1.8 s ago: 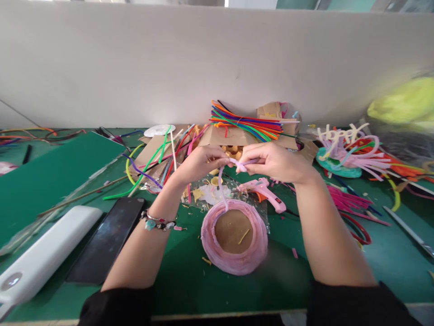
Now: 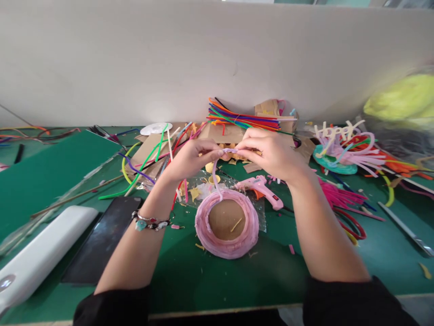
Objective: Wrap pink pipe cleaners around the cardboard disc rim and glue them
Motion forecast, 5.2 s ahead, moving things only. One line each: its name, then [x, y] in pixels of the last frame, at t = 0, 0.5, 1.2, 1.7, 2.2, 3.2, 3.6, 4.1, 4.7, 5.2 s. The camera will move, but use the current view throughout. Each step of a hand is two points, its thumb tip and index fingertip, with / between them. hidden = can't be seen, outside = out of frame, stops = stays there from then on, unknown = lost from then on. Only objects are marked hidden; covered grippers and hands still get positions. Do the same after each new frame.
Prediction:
light pink pipe cleaner: [231, 150] [232, 159] [239, 166] [242, 158] [240, 142] [235, 152] [234, 141] [231, 143] [239, 146] [239, 138]
left hand: [227, 152]/[227, 161] [226, 157]/[224, 165] [235, 165]/[225, 173] [237, 168]/[235, 178] [235, 161]/[236, 174] [231, 149]/[226, 160] [227, 144]/[220, 165] [233, 144]/[224, 164] [236, 150]/[229, 164] [238, 142]/[228, 159]
right hand: [235, 153]/[234, 157] [238, 161]/[246, 177] [246, 177]/[232, 183] [244, 151]/[249, 172] [248, 136]/[243, 128] [242, 155]/[243, 169] [244, 147]/[228, 139] [237, 150]/[223, 143] [246, 142]/[245, 160] [246, 137]/[243, 142]

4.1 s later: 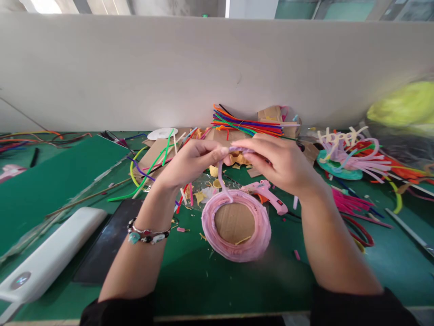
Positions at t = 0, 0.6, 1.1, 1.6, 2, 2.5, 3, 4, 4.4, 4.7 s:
cardboard disc with pink fuzzy rim: [236, 225] [238, 226] [236, 224] [234, 221] [246, 243] [242, 243] [218, 208] [216, 244] [219, 246] [228, 246]
light pink pipe cleaner: [238, 149] [245, 152] [246, 145] [257, 151] [250, 141] [246, 140] [244, 150] [241, 151] [250, 155] [243, 147]
left hand: [240, 150]/[231, 169] [243, 156]/[235, 168] [245, 149]/[234, 164] [254, 157]/[237, 167] [245, 142]/[238, 166] [241, 141]/[236, 163] [237, 149]/[224, 158] [230, 147]/[224, 164] [240, 152]/[230, 167] [233, 146]/[226, 166]
right hand: [244, 156]/[230, 149] [252, 148]/[251, 165] [252, 144]/[249, 148] [258, 138]/[267, 158] [263, 140]/[259, 141] [257, 138]/[247, 142] [248, 148]/[258, 166] [248, 149]/[255, 169] [260, 147]/[270, 168] [255, 146]/[252, 157]

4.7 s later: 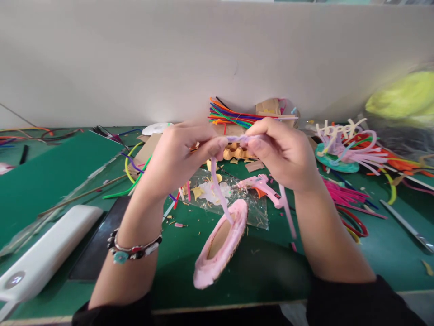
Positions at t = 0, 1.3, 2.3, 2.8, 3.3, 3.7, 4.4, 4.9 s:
cardboard disc with pink fuzzy rim: [221, 243] [239, 228] [233, 235] [237, 231] [238, 232] [218, 246] [212, 242] [218, 254]
light pink pipe cleaner: [237, 139] [244, 142] [234, 137] [238, 144] [245, 141] [236, 140] [236, 137] [249, 138]
left hand: [227, 139]/[219, 161] [237, 148]/[227, 165] [227, 130]/[227, 154] [227, 140]/[226, 155] [235, 141]/[224, 164] [230, 131]/[219, 162] [227, 128]/[216, 160] [239, 142]/[226, 169]
right hand: [250, 139]/[247, 151] [250, 132]/[259, 153] [251, 140]/[242, 145] [249, 137]/[250, 153] [256, 131]/[253, 140] [252, 142]/[247, 147] [251, 139]/[239, 136] [256, 134]/[245, 131]

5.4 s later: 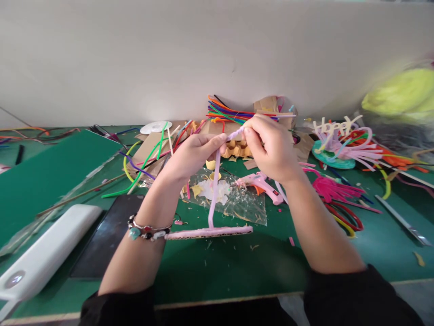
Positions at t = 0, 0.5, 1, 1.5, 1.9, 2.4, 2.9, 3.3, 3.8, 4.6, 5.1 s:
cardboard disc with pink fuzzy rim: [209, 233] [209, 232] [207, 227] [205, 228] [206, 241] [208, 234] [210, 229] [210, 234] [203, 242] [203, 250] [188, 245]
light pink pipe cleaner: [236, 134] [234, 135] [231, 135] [231, 139] [233, 140] [220, 155] [216, 169] [215, 173] [215, 157] [243, 166] [237, 181]
left hand: [226, 135]/[222, 157] [224, 137]/[219, 158] [221, 133]/[217, 153] [227, 134]/[223, 153] [229, 148]/[219, 163] [224, 144]/[220, 161] [229, 150]/[223, 157] [231, 145]/[221, 156] [231, 141]/[217, 162] [243, 166]/[235, 178] [241, 173]/[233, 191]
right hand: [246, 129]/[246, 143] [240, 130]/[241, 145] [240, 133]/[236, 141] [238, 140]/[252, 158] [242, 137]/[257, 155] [231, 144]/[228, 151] [235, 150]/[240, 161] [233, 145]/[236, 160] [227, 144]/[226, 147] [245, 166]/[247, 171] [249, 175]/[256, 183]

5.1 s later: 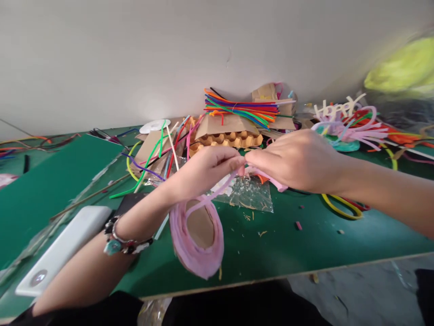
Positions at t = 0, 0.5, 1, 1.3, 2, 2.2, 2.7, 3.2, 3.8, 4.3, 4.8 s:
cardboard disc with pink fuzzy rim: [197, 234] [240, 217] [223, 241] [218, 282] hidden hidden [223, 236] [224, 226] [223, 218] [224, 208] [225, 218]
light pink pipe cleaner: [240, 169] [251, 177] [263, 173] [268, 177] [267, 187] [262, 196] [255, 186] [264, 153] [223, 136] [215, 146] [236, 143]
left hand: [244, 161]/[237, 179] [251, 169]/[235, 180] [245, 171]/[232, 195] [241, 171]/[227, 199] [242, 168]/[226, 181] [250, 190]/[224, 188] [234, 185]/[229, 178] [206, 204]/[211, 191] [219, 229]/[217, 228] [215, 208]/[215, 211] [209, 195]/[208, 198]
right hand: [252, 162]/[259, 170] [252, 174]/[252, 184] [269, 176]/[281, 180] [295, 160]/[286, 166] [274, 188]/[302, 213] [269, 194]/[295, 216] [270, 187]/[268, 193] [277, 137]/[274, 149] [225, 125]/[224, 131] [221, 143]/[218, 147] [237, 151]/[228, 126]

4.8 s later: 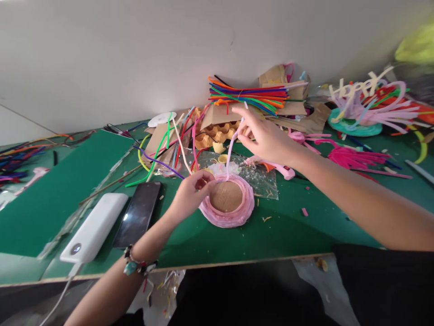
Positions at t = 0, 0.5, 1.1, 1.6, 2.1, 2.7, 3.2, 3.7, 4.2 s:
cardboard disc with pink fuzzy rim: [227, 198] [225, 197] [228, 198] [245, 206] [255, 209] [253, 211] [253, 211] [249, 214] [249, 214]
light pink pipe cleaner: [239, 129] [244, 138] stops
pink hot glue gun: [273, 165] [273, 165] [268, 161] [265, 157] [283, 150] [288, 144] [304, 131] [267, 178] [259, 179]
left hand: [214, 181]/[213, 184] [204, 168]/[212, 165] [210, 187]/[216, 187] [217, 211]/[223, 206] [219, 208]/[238, 202] [224, 197]/[224, 179] [217, 203]/[214, 187] [229, 215]/[232, 208] [227, 215]/[232, 204]
right hand: [241, 137]/[232, 112] [285, 148]/[281, 153] [270, 176]/[278, 166] [267, 167]/[274, 163] [282, 160]/[286, 156] [287, 154]/[291, 151] [303, 145]/[312, 140] [277, 192]/[277, 176] [271, 190]/[269, 178]

